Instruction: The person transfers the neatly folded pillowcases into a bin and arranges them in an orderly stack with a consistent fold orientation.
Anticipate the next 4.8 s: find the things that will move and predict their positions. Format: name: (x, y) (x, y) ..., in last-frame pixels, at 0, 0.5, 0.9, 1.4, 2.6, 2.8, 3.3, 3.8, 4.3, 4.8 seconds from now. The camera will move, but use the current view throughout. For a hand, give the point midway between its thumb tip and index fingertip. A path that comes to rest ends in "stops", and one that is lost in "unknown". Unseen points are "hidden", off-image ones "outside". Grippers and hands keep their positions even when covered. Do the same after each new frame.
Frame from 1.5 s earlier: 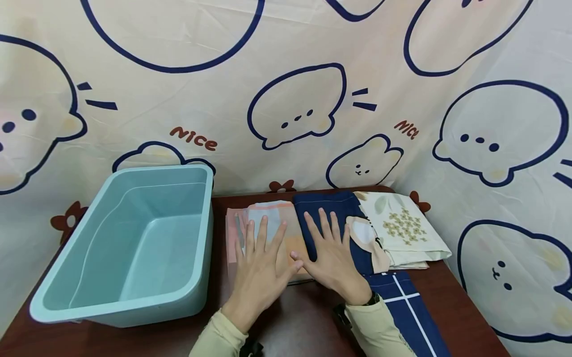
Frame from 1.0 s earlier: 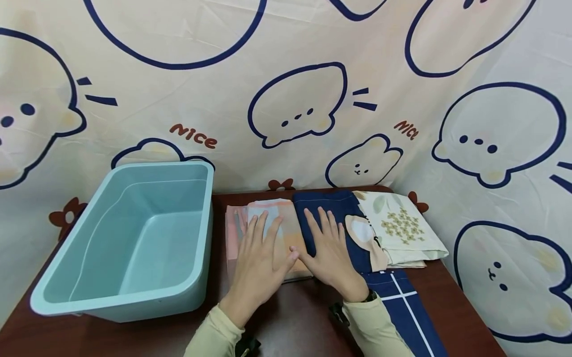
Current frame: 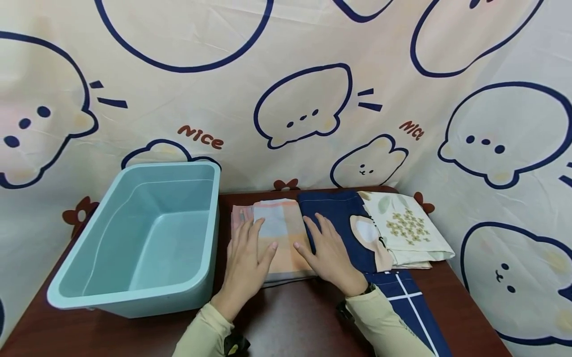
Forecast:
pastel plaid folded pillowcase: (273, 241) (273, 241) (273, 241) (273, 241) (274, 240) (274, 240) (273, 246) (276, 248) (278, 248) (284, 248)
left hand: (265, 230) (255, 234) (251, 240) (247, 240) (234, 236) (235, 235) (241, 239) (243, 240) (247, 236) (255, 232)

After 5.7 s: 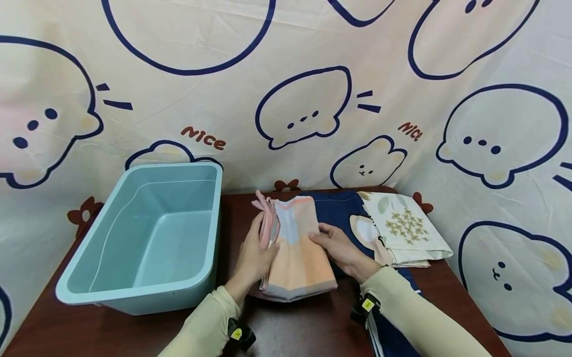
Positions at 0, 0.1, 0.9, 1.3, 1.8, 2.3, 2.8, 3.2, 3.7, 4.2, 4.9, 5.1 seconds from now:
pastel plaid folded pillowcase: (294, 246) (295, 246) (300, 246) (302, 247) (294, 240) (287, 237) (275, 233) (263, 229) (247, 221) (229, 219) (210, 214) (206, 214)
left hand: (265, 225) (266, 225) (272, 224) (272, 222) (264, 214) (255, 208) (241, 202) (229, 199) (210, 191) (192, 192) (170, 189) (165, 188)
right hand: (305, 229) (305, 229) (308, 229) (307, 226) (307, 221) (304, 216) (297, 214) (287, 210) (273, 203) (260, 203) (242, 199) (240, 200)

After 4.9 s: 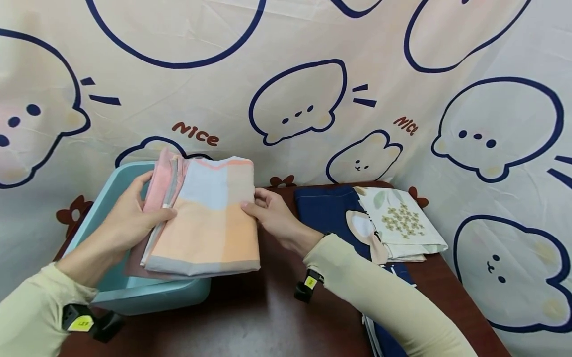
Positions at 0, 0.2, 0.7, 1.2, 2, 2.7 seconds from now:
pastel plaid folded pillowcase: (203, 213) (199, 213) (184, 211) (169, 210) (152, 211) (145, 215)
left hand: (161, 188) (156, 187) (145, 184) (131, 180) (112, 182) (107, 187)
right hand: (236, 197) (234, 197) (223, 197) (210, 197) (193, 197) (183, 202)

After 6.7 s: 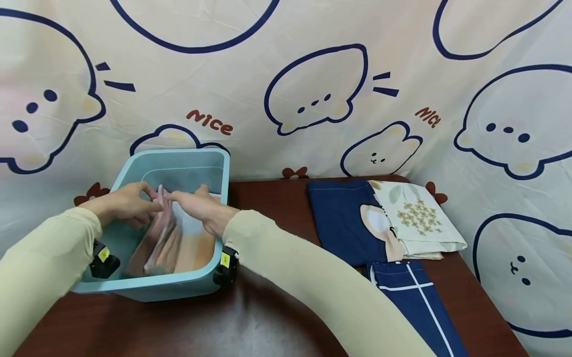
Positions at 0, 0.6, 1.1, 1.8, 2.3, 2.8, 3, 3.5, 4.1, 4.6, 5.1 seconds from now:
pastel plaid folded pillowcase: (176, 238) hidden hidden (187, 242) stops
right hand: (179, 190) (165, 193) (160, 200) (169, 205) (192, 213) (219, 224) (230, 226) (258, 233) (279, 237) (297, 240) (315, 241)

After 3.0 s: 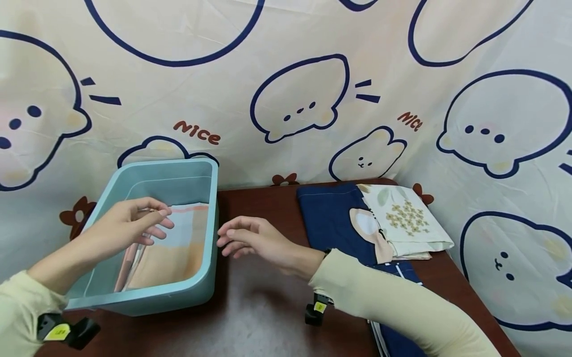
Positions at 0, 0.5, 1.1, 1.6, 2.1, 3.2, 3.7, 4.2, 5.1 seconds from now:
left hand: (165, 213) (164, 224) (177, 238) (203, 250) (233, 264) (276, 259) (278, 247) (289, 244) (311, 234)
right hand: (217, 233) (246, 239) (268, 243) (286, 245) (304, 246) (331, 240) (342, 233) (352, 227) (365, 221)

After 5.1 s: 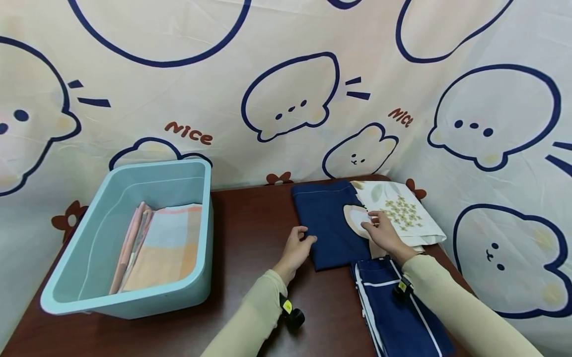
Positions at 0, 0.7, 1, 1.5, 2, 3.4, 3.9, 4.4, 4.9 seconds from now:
navy cartoon-print folded pillowcase: (336, 223) (336, 222) (334, 222) (326, 222) (316, 229) (310, 234) (313, 241) (316, 246) (319, 250)
left hand: (305, 232) (305, 231) (302, 228) (293, 226) (287, 226) (271, 216) (275, 219) (276, 219) (279, 222)
right hand: (359, 218) (359, 216) (354, 215) (342, 216) (329, 219) (321, 218) (323, 218) (328, 220) (332, 222)

